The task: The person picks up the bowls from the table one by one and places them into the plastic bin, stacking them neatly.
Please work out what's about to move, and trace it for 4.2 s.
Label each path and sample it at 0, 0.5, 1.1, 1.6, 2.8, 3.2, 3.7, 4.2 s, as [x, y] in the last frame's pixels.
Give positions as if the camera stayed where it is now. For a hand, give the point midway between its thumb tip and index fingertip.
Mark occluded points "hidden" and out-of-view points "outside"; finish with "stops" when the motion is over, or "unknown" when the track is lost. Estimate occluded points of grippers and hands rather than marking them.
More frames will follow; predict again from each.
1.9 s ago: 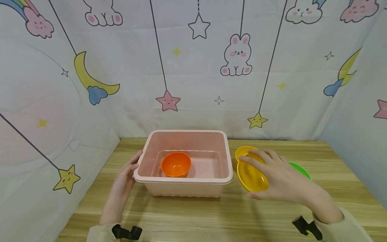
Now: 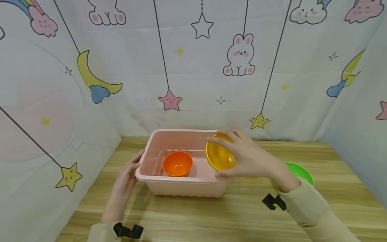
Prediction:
yellow plastic bowl: [221, 153] [214, 151] [204, 148] [196, 144] [177, 143] [174, 145] [173, 148] [172, 150]
right hand: [208, 157] [200, 156] [191, 151] [184, 148] [167, 149] [163, 153] [163, 155] [162, 158]

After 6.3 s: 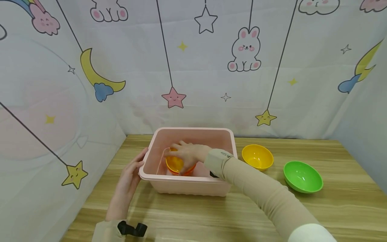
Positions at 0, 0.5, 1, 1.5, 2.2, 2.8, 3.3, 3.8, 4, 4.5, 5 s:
right hand: [168, 165] [169, 165] [169, 164] [170, 161] [176, 157] [184, 157] [190, 157] [196, 156] [199, 155] [203, 150] [210, 146]

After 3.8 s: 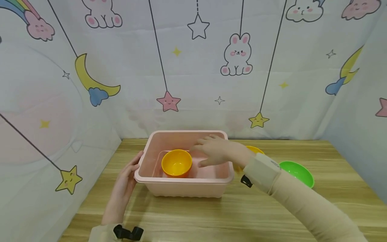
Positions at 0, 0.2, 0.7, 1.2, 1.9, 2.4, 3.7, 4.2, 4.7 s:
right hand: [190, 158] [194, 157] [198, 152] [205, 148] [218, 146] [230, 143] [260, 151] [266, 154] [270, 159]

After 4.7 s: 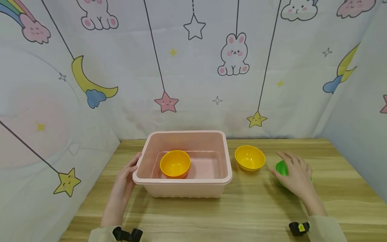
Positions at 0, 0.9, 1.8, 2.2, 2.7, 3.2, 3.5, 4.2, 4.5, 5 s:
green plastic bowl: [294, 174] [294, 174] [292, 173] [291, 174] [291, 173] [291, 174] [291, 174] [288, 173] [281, 172] [275, 168]
right hand: [268, 158] [271, 162] [273, 167] [277, 169] [279, 169] [278, 169] [278, 169] [275, 168] [270, 167] [263, 165]

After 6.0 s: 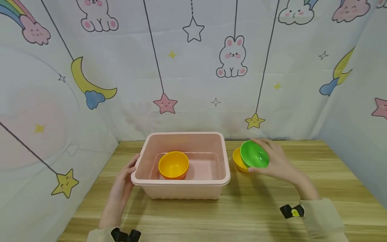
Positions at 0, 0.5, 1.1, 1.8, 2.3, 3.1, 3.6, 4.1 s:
green plastic bowl: [255, 155] [244, 146] [222, 140] [203, 136] [194, 135] [182, 141] [177, 147] [174, 154]
right hand: [245, 153] [233, 147] [213, 142] [194, 137] [186, 136] [174, 143] [169, 149] [165, 157]

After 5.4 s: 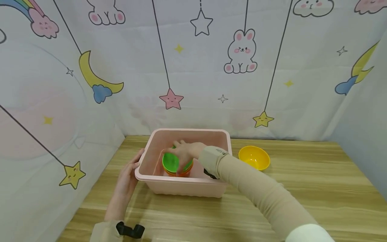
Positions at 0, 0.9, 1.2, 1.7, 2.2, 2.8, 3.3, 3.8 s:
right hand: [166, 163] [167, 163] [166, 162] [169, 157] [181, 142] [206, 134] [221, 132] [233, 139]

